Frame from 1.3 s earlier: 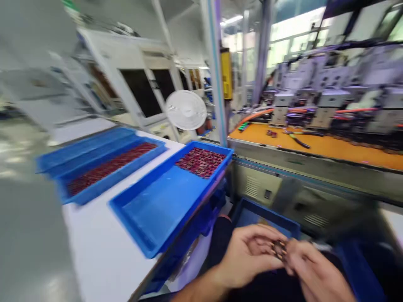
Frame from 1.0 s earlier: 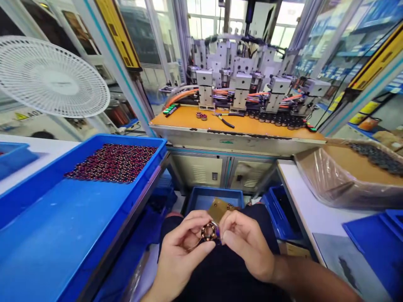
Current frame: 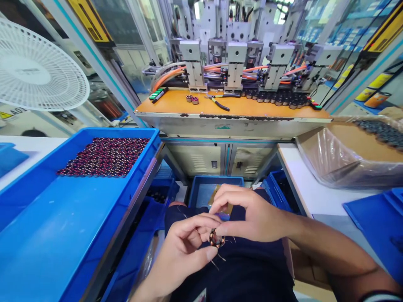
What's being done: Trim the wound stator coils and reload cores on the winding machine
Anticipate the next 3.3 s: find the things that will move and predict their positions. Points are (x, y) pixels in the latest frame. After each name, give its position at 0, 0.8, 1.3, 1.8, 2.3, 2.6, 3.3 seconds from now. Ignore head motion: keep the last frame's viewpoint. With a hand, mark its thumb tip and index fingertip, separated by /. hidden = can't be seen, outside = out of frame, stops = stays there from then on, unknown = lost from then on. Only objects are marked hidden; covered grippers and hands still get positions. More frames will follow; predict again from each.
copper-wound stator: (217, 238) (217, 236) (212, 241) (209, 244) (209, 252) (209, 252) (212, 238)
left hand: (217, 248)/(218, 227) (218, 246)/(219, 228) (214, 254)/(211, 233) (217, 263)/(213, 235) (211, 280)/(215, 242) (212, 281)/(216, 245) (214, 247)/(215, 233)
right hand: (217, 232)/(216, 221) (221, 225)/(223, 229) (220, 233)/(221, 242) (219, 236)/(220, 246) (222, 256)/(214, 246) (220, 257)/(217, 252) (228, 239)/(223, 246)

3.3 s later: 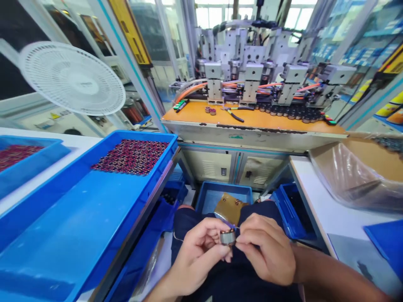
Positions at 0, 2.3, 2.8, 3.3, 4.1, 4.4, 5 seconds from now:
copper-wound stator: (228, 237) hidden (215, 232) (219, 228) (232, 220) (230, 222) (228, 221)

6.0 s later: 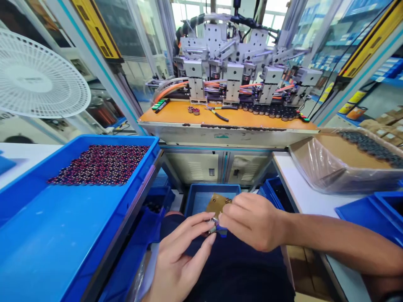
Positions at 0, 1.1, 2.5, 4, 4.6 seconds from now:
green and black wire cutters: (218, 113) (215, 109) (219, 240) (223, 241) (226, 226)
copper-wound stator: (214, 225) (170, 218) (196, 228) (198, 230) (195, 226)
left hand: (210, 237)/(216, 228) (171, 228)/(175, 221) (193, 235)/(197, 227) (194, 244)/(182, 232) (193, 237)/(186, 226)
right hand: (225, 228)/(225, 225) (212, 115)/(220, 111) (234, 265)/(213, 233) (241, 277)/(218, 238) (237, 251)/(217, 234)

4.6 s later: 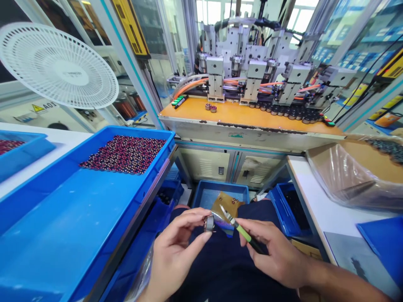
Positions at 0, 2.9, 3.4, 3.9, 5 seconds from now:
green and black wire cutters: (238, 227) hidden (240, 110) (234, 111) (234, 109)
left hand: (206, 234)/(201, 222) (138, 170)/(147, 163) (149, 156)/(154, 154) (147, 131)/(149, 127) (190, 90)/(188, 89)

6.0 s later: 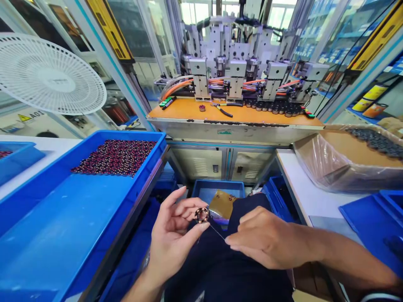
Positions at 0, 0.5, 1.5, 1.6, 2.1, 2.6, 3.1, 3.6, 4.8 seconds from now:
copper-wound stator: (202, 216) (207, 221) (206, 227) (206, 228) (210, 235) (215, 236) (216, 237) (212, 238) (216, 238)
left hand: (206, 219)/(187, 187) (208, 229)/(189, 198) (209, 235)/(206, 219) (207, 237)/(204, 220) (211, 243)/(214, 224) (215, 247)/(218, 224) (218, 247)/(219, 228) (214, 252)/(215, 225) (220, 253)/(223, 228)
right hand: (234, 246)/(230, 253) (213, 220)/(222, 225) (210, 222)/(217, 229) (215, 219)/(222, 228) (224, 216)/(230, 220) (214, 218)/(221, 224) (223, 226)/(222, 234) (223, 233)/(222, 242) (231, 237)/(226, 236)

